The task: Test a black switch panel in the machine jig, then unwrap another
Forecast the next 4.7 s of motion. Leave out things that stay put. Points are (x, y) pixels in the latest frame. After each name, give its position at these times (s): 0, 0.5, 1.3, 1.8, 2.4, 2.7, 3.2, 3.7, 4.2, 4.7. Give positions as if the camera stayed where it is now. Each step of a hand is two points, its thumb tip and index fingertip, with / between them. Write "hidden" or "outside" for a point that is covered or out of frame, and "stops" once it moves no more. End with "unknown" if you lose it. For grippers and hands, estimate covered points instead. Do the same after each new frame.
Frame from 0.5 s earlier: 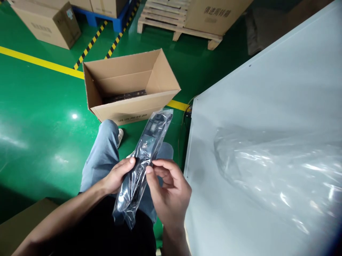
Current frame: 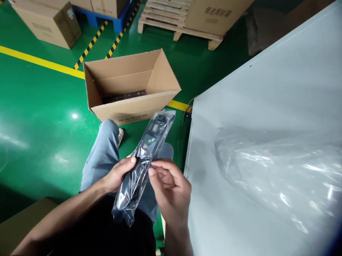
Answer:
black switch panel: (142, 166) (144, 156) (139, 154) (135, 142) (133, 150) (131, 148) (129, 145) (134, 161) (125, 157) (139, 173)
clear plastic wrapper: (143, 166) (145, 156) (141, 154) (136, 144) (133, 155) (127, 144) (130, 148) (133, 164) (133, 165) (140, 174)
left hand: (137, 155)/(142, 167) (138, 159)/(146, 159) (134, 149)/(138, 156) (131, 142)/(137, 150) (129, 138)/(140, 150) unknown
right hand: (149, 166)/(150, 162) (149, 165)/(148, 164) (153, 160)/(151, 158) (147, 163)/(141, 163) (144, 160)/(135, 163) (140, 171)/(139, 166) (145, 170)/(142, 176) (142, 182)/(136, 186) (158, 183)/(156, 185) (147, 160)/(146, 166)

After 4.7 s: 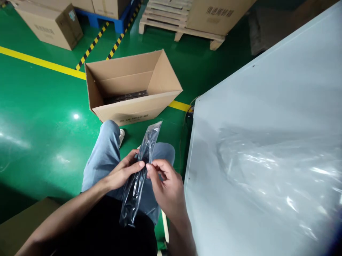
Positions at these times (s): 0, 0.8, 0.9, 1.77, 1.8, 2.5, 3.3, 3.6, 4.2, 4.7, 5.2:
black switch panel: (139, 174) (139, 182) (137, 183) (141, 179) (141, 178) (134, 186) (133, 170) (129, 171) (131, 176) (129, 179) (126, 176)
clear plastic wrapper: (141, 175) (144, 184) (143, 187) (148, 181) (148, 181) (147, 186) (148, 189) (142, 187) (147, 177) (142, 172) (140, 174)
left hand: (143, 161)/(146, 156) (144, 172)/(149, 168) (143, 172)/(150, 170) (148, 180)/(146, 163) (148, 181)/(145, 162) (140, 180)/(142, 165) (138, 179)/(139, 175) (132, 181)/(130, 177) (125, 187)/(120, 182) (117, 184)/(113, 182) (115, 180)/(116, 177)
right hand: (148, 161)/(147, 167) (171, 152)/(168, 155) (173, 154)/(170, 157) (175, 163)/(177, 161) (175, 162)/(179, 159) (192, 155)/(185, 160) (206, 155)/(198, 162) (175, 154)/(176, 145) (172, 146)/(170, 155) (162, 163)/(156, 160) (160, 159)/(158, 171)

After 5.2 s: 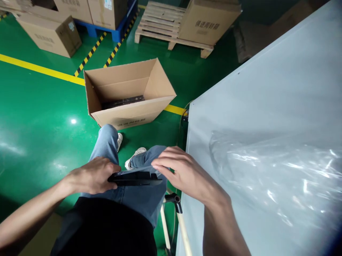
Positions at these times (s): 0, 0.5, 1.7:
black switch panel: (125, 178) (125, 177) (121, 141)
clear plastic wrapper: (138, 175) (139, 174) (130, 134)
left hand: (114, 182)/(115, 179) (111, 180)/(115, 174) (128, 136)/(124, 146)
right hand: (156, 160)/(155, 172) (153, 161)/(162, 178) (135, 159)/(132, 161)

